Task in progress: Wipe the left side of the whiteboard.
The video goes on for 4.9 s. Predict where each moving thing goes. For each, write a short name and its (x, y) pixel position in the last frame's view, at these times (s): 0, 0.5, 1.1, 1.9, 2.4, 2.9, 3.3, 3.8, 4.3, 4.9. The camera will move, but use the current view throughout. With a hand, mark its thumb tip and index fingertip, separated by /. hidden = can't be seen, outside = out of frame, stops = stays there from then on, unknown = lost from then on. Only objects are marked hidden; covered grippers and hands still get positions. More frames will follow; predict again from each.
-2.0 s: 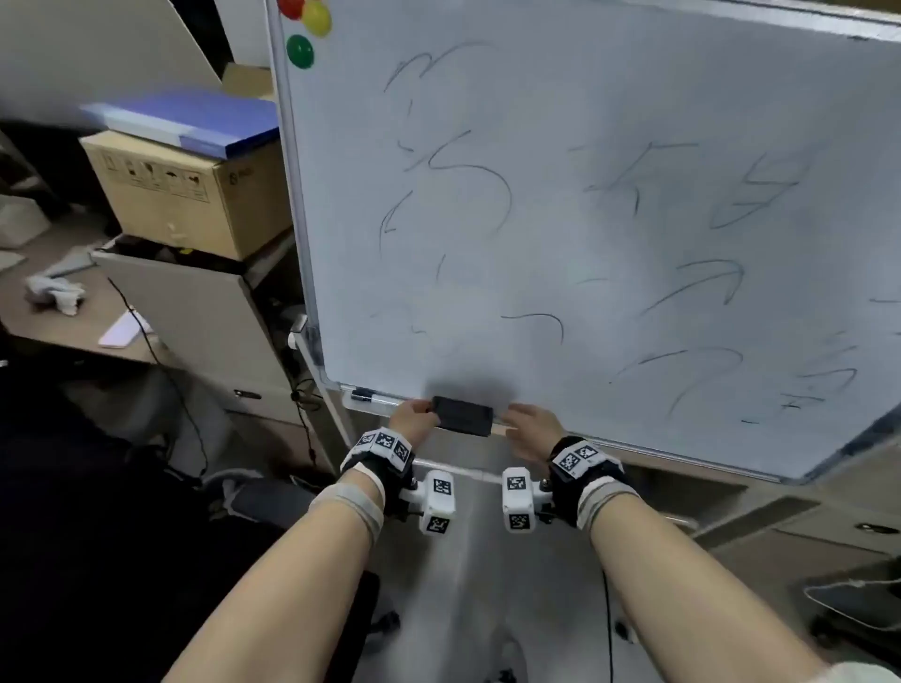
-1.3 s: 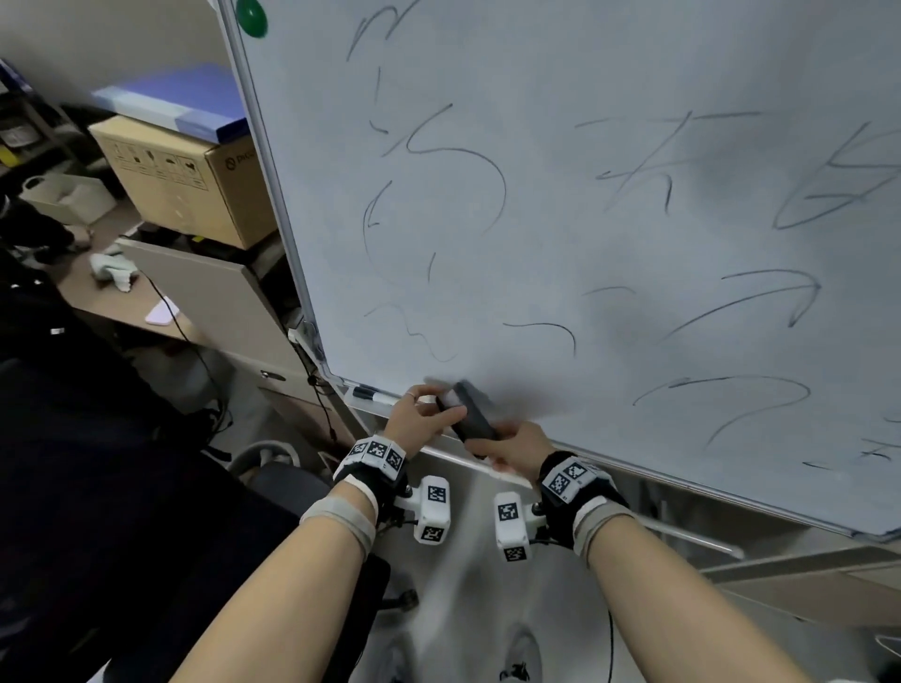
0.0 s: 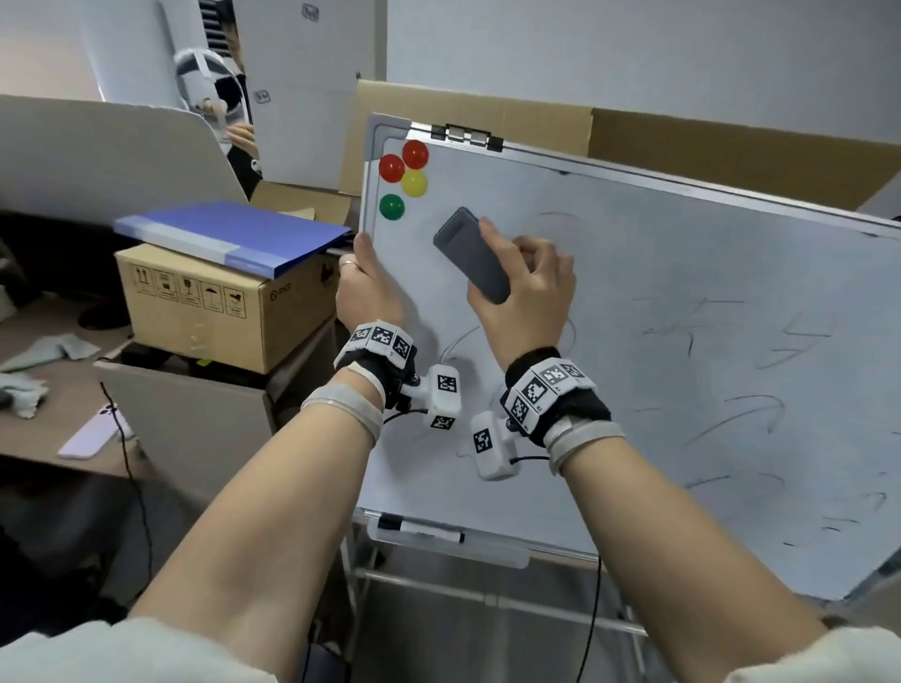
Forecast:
dark gray board eraser: (473, 255) (503, 246) (519, 253) (491, 295) (468, 317) (464, 316) (450, 353) (435, 376) (440, 369) (425, 392)
left hand: (353, 236)/(370, 265) (353, 238)/(376, 272) (350, 243)/(377, 280) (347, 254)/(368, 269) (349, 261)/(374, 285) (350, 270)/(376, 291) (352, 276)/(376, 303) (347, 310)/(373, 329) (347, 365)/(356, 372) (347, 386)/(360, 386)
right hand: (481, 280)/(493, 227) (505, 274)/(524, 222) (519, 281)/(548, 231) (495, 323)/(511, 274) (473, 348)/(479, 293) (472, 347)/(475, 295) (460, 386)/(455, 336) (449, 405)/(441, 359) (454, 402)/(451, 358) (436, 422)/(438, 381)

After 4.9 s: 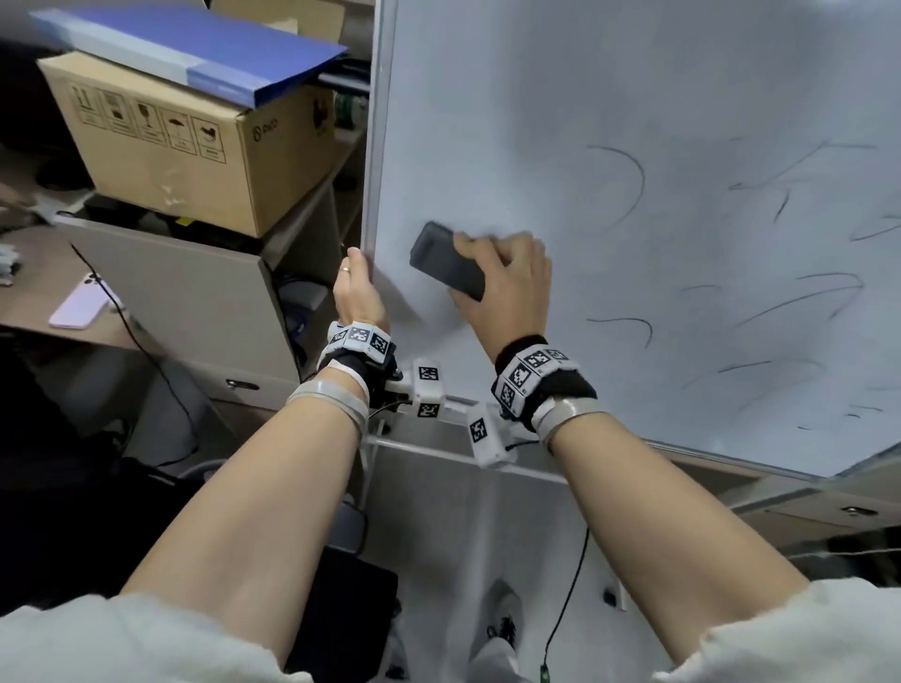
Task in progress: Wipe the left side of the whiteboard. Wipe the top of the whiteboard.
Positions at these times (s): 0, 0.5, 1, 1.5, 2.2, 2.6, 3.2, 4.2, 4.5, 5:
dark gray board eraser: (449, 260) (448, 308) (486, 333) (532, 348) (578, 221) (562, 237) (652, 123) (651, 217) (704, 162) (830, 143)
left hand: (357, 252)/(370, 254) (361, 251)/(377, 252) (366, 256)/(379, 278) (360, 263)/(377, 269) (366, 173)/(372, 183) (357, 179)/(368, 193) (355, 183)/(365, 202) (367, 181)/(370, 197) (521, 81)/outside outside
right hand: (460, 295)/(465, 247) (462, 338)/(464, 296) (496, 365)/(507, 327) (540, 379)/(556, 350) (586, 250)/(615, 197) (581, 278)/(591, 214) (620, 153)/(707, 94) (635, 250)/(683, 198) (682, 192)/(750, 133) (786, 170)/(870, 131)

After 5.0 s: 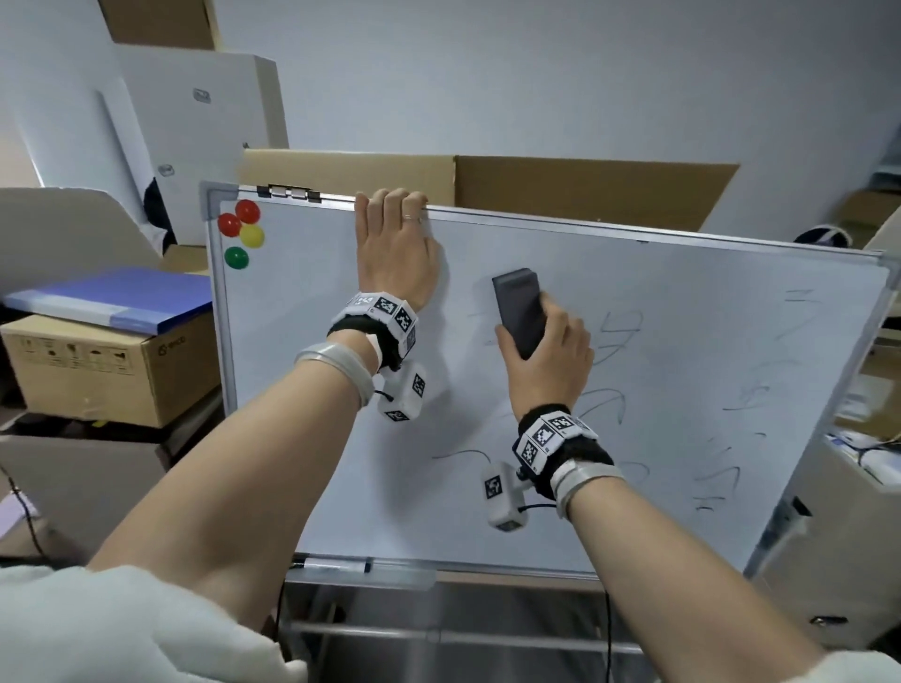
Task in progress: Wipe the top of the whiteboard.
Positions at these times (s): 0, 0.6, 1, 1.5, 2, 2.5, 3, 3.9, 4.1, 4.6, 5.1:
dark gray board eraser: (521, 311) (512, 321) (517, 318) (539, 353) (434, 383) (435, 403) (451, 390) (595, 332) (650, 336) (552, 346) (597, 334)
left hand: (418, 239)/(420, 203) (416, 241)/(417, 209) (423, 245)/(411, 209) (426, 239)/(417, 207) (411, 238)/(400, 199) (431, 261)/(401, 200) (437, 252)/(403, 201) (530, 238)/(525, 215) (525, 241)/(521, 221) (514, 243)/(512, 218) (524, 243)/(517, 220)
right hand: (501, 330)/(542, 301) (500, 344)/(531, 318) (498, 336)/(536, 319) (511, 366)/(552, 355) (428, 407)/(452, 380) (448, 433)/(450, 394) (455, 418)/(469, 382) (574, 349)/(613, 337) (625, 346)/(667, 345) (534, 370)/(573, 354) (577, 354)/(618, 345)

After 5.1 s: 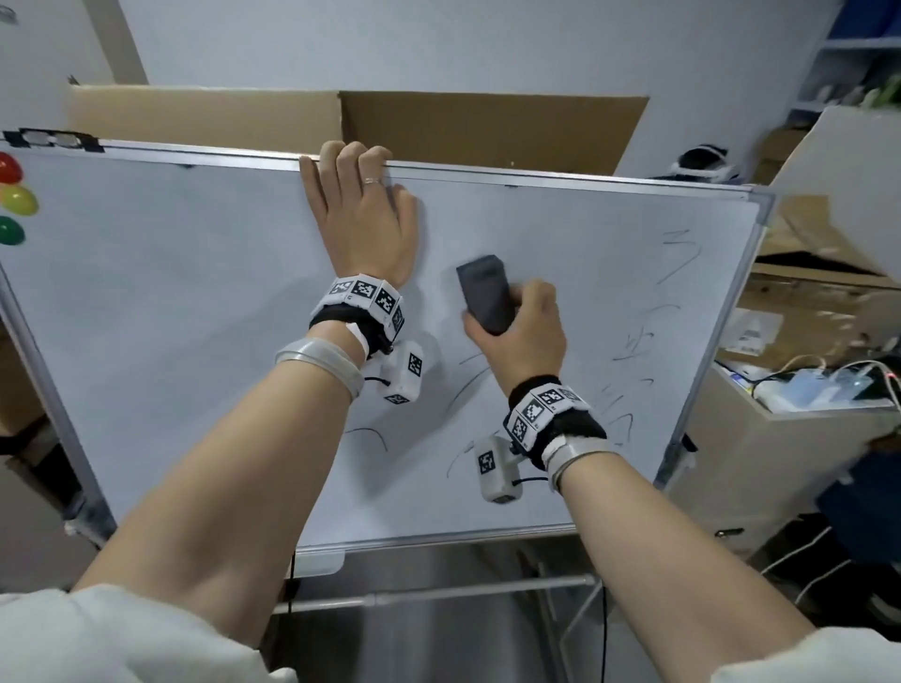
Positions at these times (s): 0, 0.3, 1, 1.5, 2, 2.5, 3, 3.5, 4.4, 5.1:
dark gray board eraser: (487, 293) (535, 239) (696, 248) (731, 248) (695, 286) (626, 314) (642, 327) (644, 327) (617, 375) (611, 386)
left hand: (392, 193)/(384, 166) (400, 174)/(395, 163) (607, 195)/(604, 177) (602, 189)/(600, 177) (598, 203)/(598, 176) (603, 228)/(589, 174) (623, 228)/(587, 180) (595, 307)/(557, 263) (581, 305)/(555, 264) (566, 346)/(546, 305)
right hand: (467, 316)/(510, 303) (509, 260)/(552, 246) (674, 261)/(714, 253) (707, 262)/(748, 252) (673, 298)/(710, 292) (608, 331)/(640, 317) (626, 345)/(661, 325) (643, 351)/(664, 317) (625, 397)/(632, 362) (621, 408)/(626, 377)

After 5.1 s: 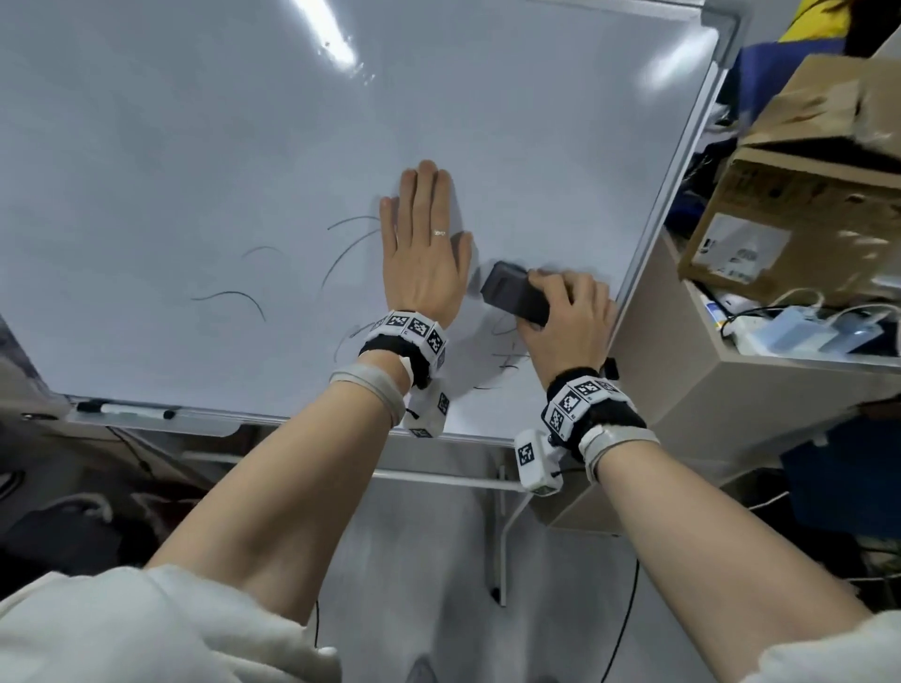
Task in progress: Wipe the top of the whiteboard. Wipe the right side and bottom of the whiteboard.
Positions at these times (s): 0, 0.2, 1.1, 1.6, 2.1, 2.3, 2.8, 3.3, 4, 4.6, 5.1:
dark gray board eraser: (517, 293) (536, 270) (501, 336) (492, 327) (523, 313) (574, 264) (523, 313) (511, 322) (534, 336) (453, 396) (398, 345)
left hand: (457, 235)/(435, 178) (458, 241)/(435, 185) (467, 402)/(400, 412) (461, 400)/(376, 413) (462, 400)/(377, 413) (462, 400)/(377, 414) (458, 403)/(378, 412) (439, 394)/(369, 413) (444, 399)/(372, 413) (376, 418)/(334, 406) (327, 424)/(301, 407)
right hand: (524, 320)/(536, 284) (540, 297)/(555, 261) (511, 358)/(518, 324) (506, 352)/(507, 312) (532, 339)/(543, 305) (569, 294)/(597, 260) (530, 337)/(544, 303) (524, 356)/(528, 317) (548, 358)/(554, 326) (460, 421)/(467, 389) (411, 368)/(419, 340)

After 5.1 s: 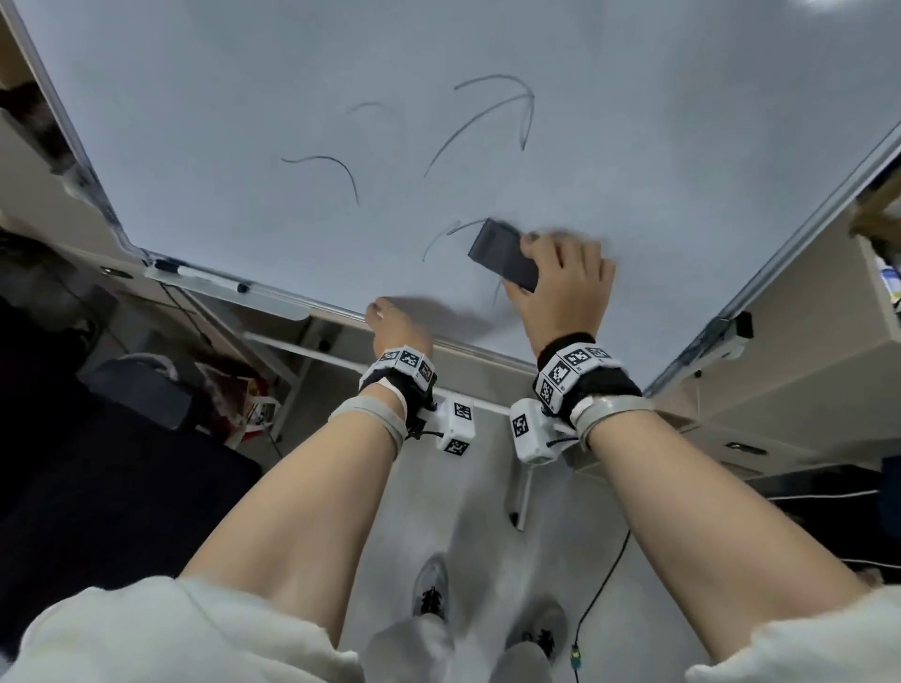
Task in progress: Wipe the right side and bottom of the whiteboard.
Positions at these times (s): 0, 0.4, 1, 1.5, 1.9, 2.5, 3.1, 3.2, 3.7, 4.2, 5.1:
dark gray board eraser: (505, 253) (462, 330) (566, 91) (433, 234) (398, 257) (577, 54) (307, 152) (290, 182) (306, 86) (261, 202) (352, 131)
left hand: (406, 329)/(380, 306) (385, 328)/(375, 311) (397, 295)/(377, 287) (377, 315)/(362, 304) (343, 312)/(331, 303) (330, 248)/(271, 247) (244, 261)/(239, 260) (236, 265)/(242, 267) (226, 247)/(196, 228) (223, 261)/(196, 227) (269, 268)/(212, 238)
right hand: (515, 283)/(532, 252) (470, 361)/(479, 327) (557, 139)/(599, 99) (450, 268)/(458, 230) (407, 291)/(418, 254) (539, 79)/(599, 78) (315, 188)/(338, 153) (296, 217)/(317, 181) (304, 127)/(331, 88) (266, 235)/(277, 195) (352, 175)/(371, 134)

